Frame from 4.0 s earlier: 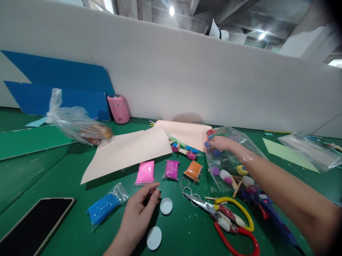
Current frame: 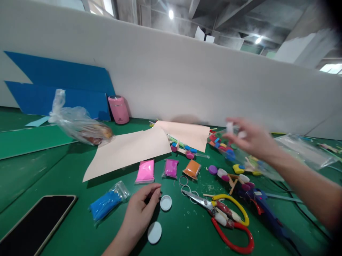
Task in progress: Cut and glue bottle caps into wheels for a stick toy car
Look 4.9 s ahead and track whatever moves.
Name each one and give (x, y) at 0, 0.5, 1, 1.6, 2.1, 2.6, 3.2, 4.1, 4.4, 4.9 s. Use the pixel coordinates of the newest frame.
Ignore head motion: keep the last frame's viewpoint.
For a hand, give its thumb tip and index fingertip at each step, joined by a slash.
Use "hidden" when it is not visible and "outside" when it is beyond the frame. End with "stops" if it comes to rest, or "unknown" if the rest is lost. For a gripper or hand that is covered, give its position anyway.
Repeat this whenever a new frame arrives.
clear plastic bag of colored bottle caps: (235, 149) (234, 136) (238, 136) stops
shallow white bottle cap: (230, 128) (226, 146) (219, 169) (198, 207) (185, 204) (195, 225) (183, 215) (190, 210) (189, 208) (172, 190)
tall white bottle cap: (242, 134) (238, 155) (233, 182) (214, 227) (213, 211) (203, 224) (188, 213) (193, 211) (195, 210) (196, 205)
left hand: (157, 188)/(159, 185) (159, 189)/(160, 186) (160, 191)/(161, 185) (201, 215)/(197, 194) (184, 207)/(185, 190) (199, 233)/(204, 210) (183, 220)/(187, 204) (196, 220)/(191, 198) (189, 215)/(190, 193) (175, 193)/(172, 178)
right hand: (227, 131)/(226, 117) (218, 133)/(217, 130) (223, 166)/(206, 160) (202, 197)/(190, 200) (202, 189)/(199, 181) (194, 190)/(188, 187) (186, 216)/(181, 195) (192, 205)/(184, 198) (193, 200)/(184, 196) (198, 195)/(189, 199)

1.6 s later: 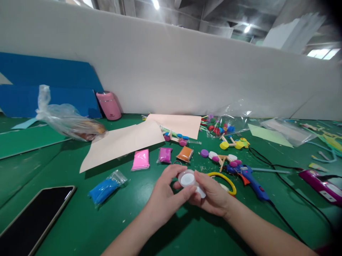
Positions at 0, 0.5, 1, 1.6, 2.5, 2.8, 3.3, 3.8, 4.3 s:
shallow white bottle cap: (187, 178) (176, 180) (186, 196) (176, 190) (180, 183) (179, 181) (164, 168) (153, 164) (173, 176)
tall white bottle cap: (200, 191) (201, 182) (192, 192) (179, 186) (183, 184) (184, 183) (186, 179) (186, 180) (196, 181)
left hand: (189, 184)/(186, 169) (176, 183)/(176, 169) (190, 202)/(194, 182) (176, 194)/(180, 182) (185, 190)/(181, 173) (180, 187)/(180, 169) (166, 170)/(163, 159) (152, 160)/(157, 159) (174, 180)/(173, 167)
right hand: (189, 170)/(180, 175) (191, 166)/(188, 159) (183, 167)/(179, 166) (177, 188)/(173, 173) (182, 178)/(174, 174) (183, 175)/(175, 173) (187, 171)/(180, 175) (188, 176)/(179, 170) (178, 177)/(178, 177)

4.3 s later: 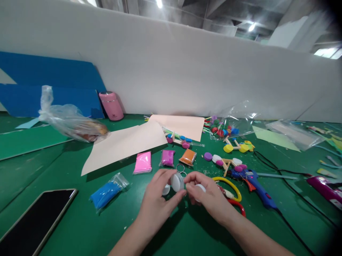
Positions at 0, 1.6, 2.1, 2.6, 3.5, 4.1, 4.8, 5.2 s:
clear plastic bag of colored bottle caps: (231, 123) (231, 123) (226, 125) (225, 126) (223, 129) (223, 130) (229, 127) (232, 132)
shallow white bottle cap: (177, 182) hidden (238, 123) hidden hidden hidden (228, 127) (224, 128)
tall white bottle cap: (200, 189) hidden (249, 125) hidden hidden hidden hidden hidden
blue bottle cap: hidden hidden hidden hidden (208, 135) (213, 133) (225, 113) (234, 114)
left hand: (178, 187)/(176, 172) (165, 178)/(166, 165) (167, 178)/(168, 165) stops

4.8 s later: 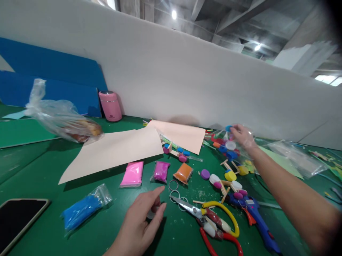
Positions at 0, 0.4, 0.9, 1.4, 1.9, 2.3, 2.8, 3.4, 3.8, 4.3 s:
clear plastic bag of colored bottle caps: (233, 146) (235, 150) (236, 152) (217, 142) (217, 142) (222, 142) (225, 147) stops
shallow white bottle cap: (231, 145) (227, 145) (222, 145) (221, 144) (219, 143) (221, 141) (223, 147) stops
tall white bottle cap: hidden hidden hidden hidden hidden hidden hidden (187, 227) (189, 218) (180, 216)
blue bottle cap: (229, 129) (239, 131) (234, 136) (225, 134) (215, 133) (228, 135) (287, 161) (166, 228) (167, 220) (173, 221)
left hand: (160, 204)/(163, 188) (160, 203)/(163, 187) (159, 203)/(163, 186) (160, 204)/(164, 187) (159, 204)/(163, 187) (160, 204)/(163, 187) (161, 205)/(163, 190) (163, 213)/(165, 223) (166, 216)/(171, 210) (171, 226)/(176, 202)
right hand: (225, 129)/(225, 127) (232, 129)/(233, 127) (229, 135)/(230, 133) (206, 148)/(204, 144) (211, 133)/(211, 130) (223, 132)/(223, 130) (276, 157)/(274, 156) (165, 215)/(162, 209) (173, 209)/(169, 197) (183, 187)/(171, 185)

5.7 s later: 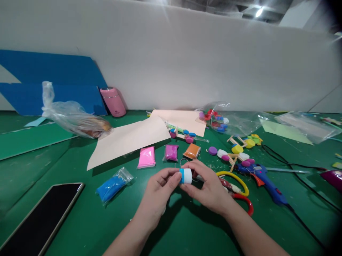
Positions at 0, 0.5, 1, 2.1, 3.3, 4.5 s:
tall white bottle cap: (188, 176) (190, 172) (189, 173) (197, 166) (185, 181) (165, 164)
blue bottle cap: (182, 176) (180, 175) (177, 175) (181, 200) stops
left hand: (180, 172)/(182, 170) (177, 171)/(179, 171) (178, 174)/(177, 170) (180, 184)/(180, 181) (178, 177)/(187, 175) (165, 165)/(166, 162)
right hand: (180, 183)/(177, 169) (182, 182)/(179, 163) (183, 181)/(179, 163) (191, 171)/(190, 157) (182, 192)/(174, 168) (236, 200)/(224, 181)

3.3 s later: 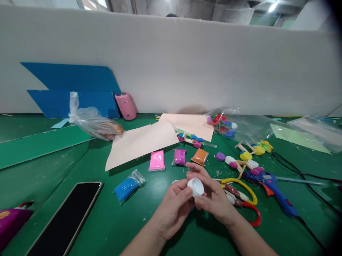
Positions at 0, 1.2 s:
tall white bottle cap: (196, 187) (176, 169)
left hand: (190, 184)/(198, 182) (176, 170)/(177, 167)
right hand: (193, 197)/(185, 174) (244, 207)/(232, 187)

